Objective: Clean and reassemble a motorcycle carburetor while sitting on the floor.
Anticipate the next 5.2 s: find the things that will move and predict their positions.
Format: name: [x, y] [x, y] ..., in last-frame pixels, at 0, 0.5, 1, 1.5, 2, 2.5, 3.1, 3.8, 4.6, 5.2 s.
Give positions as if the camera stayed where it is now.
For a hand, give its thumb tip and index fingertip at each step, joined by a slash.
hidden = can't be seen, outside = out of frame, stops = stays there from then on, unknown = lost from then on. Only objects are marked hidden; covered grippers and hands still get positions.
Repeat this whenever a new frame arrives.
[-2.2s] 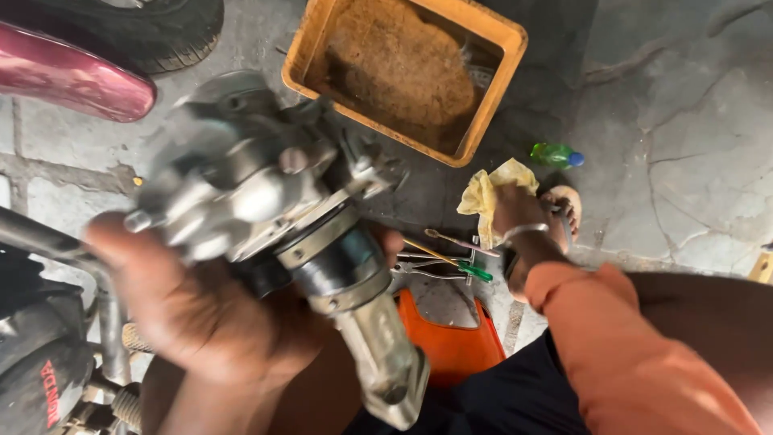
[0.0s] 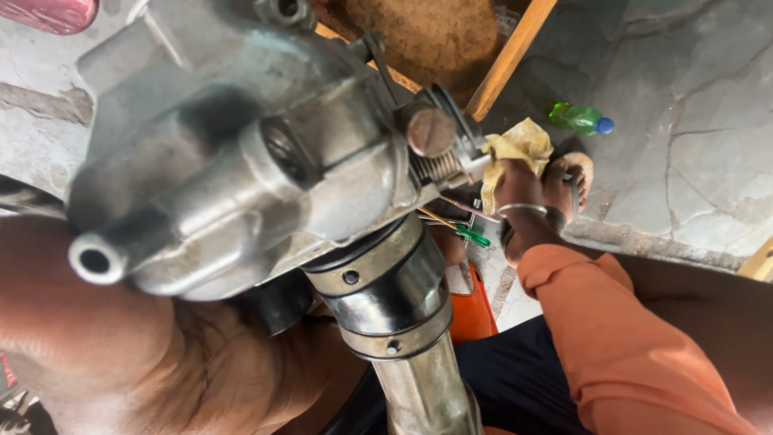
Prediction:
metal carburetor with intake manifold: hidden hidden [323, 196] [345, 193] [358, 211] [359, 211] [354, 178] [369, 180] [382, 215] [428, 283]
yellow cleaning rag: [517, 155] [508, 159] [493, 171] [483, 169] [488, 187] stops
small metal screw: hidden hidden hidden hidden [528, 146] [615, 62] [410, 135] [375, 163] [593, 24] [479, 217]
right hand: [501, 174]/[498, 164] [492, 161]/[493, 153] [481, 168]/[484, 163] [501, 150]/[496, 151] [553, 145]/[543, 137] [639, 68]/[606, 54] [429, 151]/[422, 114] [400, 149]/[389, 143] [630, 28]/outside [508, 225]/[480, 206]

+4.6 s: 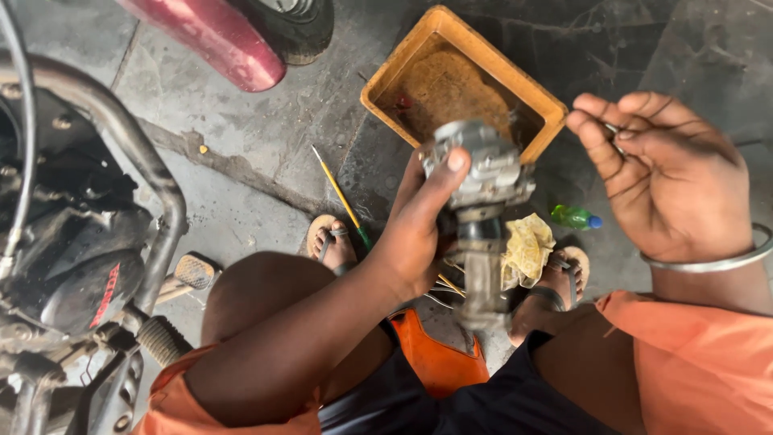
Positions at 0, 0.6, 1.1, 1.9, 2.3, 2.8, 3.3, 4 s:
metal carburetor with intake manifold: [479, 203] [495, 257] [491, 255] [490, 263] [493, 266] [488, 274] [485, 287] [479, 286]
small metal screw: [611, 128] [530, 230] [528, 229] [581, 174] [559, 186] [521, 247] [509, 275] [502, 274]
left hand: [451, 153]/[466, 140] [492, 247]/[494, 199] [492, 243]/[486, 196] [492, 244]/[492, 203] [497, 246]/[492, 206] [508, 276]/[499, 218] [512, 310]/[504, 232] [515, 315]/[505, 236]
right hand: [631, 134]/[623, 104] [550, 236]/[531, 225] [545, 236]/[532, 222] [594, 171]/[590, 168] [574, 193]/[555, 177] [544, 253]/[524, 239] [531, 287]/[517, 283] [522, 287]/[518, 276]

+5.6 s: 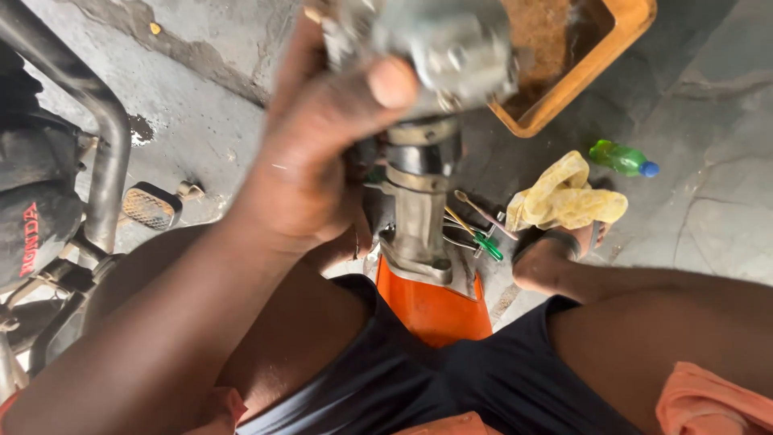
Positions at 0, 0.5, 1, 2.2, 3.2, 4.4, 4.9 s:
metal carburetor with intake manifold: [429, 91] [232, 31] [166, 47] [611, 289] [575, 292] [668, 138] [703, 157]
long yellow screwdriver with green handle: [366, 105] [366, 105] [366, 105] [744, 257] [718, 211] outside outside
left hand: [403, 96]/outside outside [97, 9]/outside [653, 343]/[671, 202] [585, 322]/[617, 242] [552, 172]/outside [662, 224]/outside

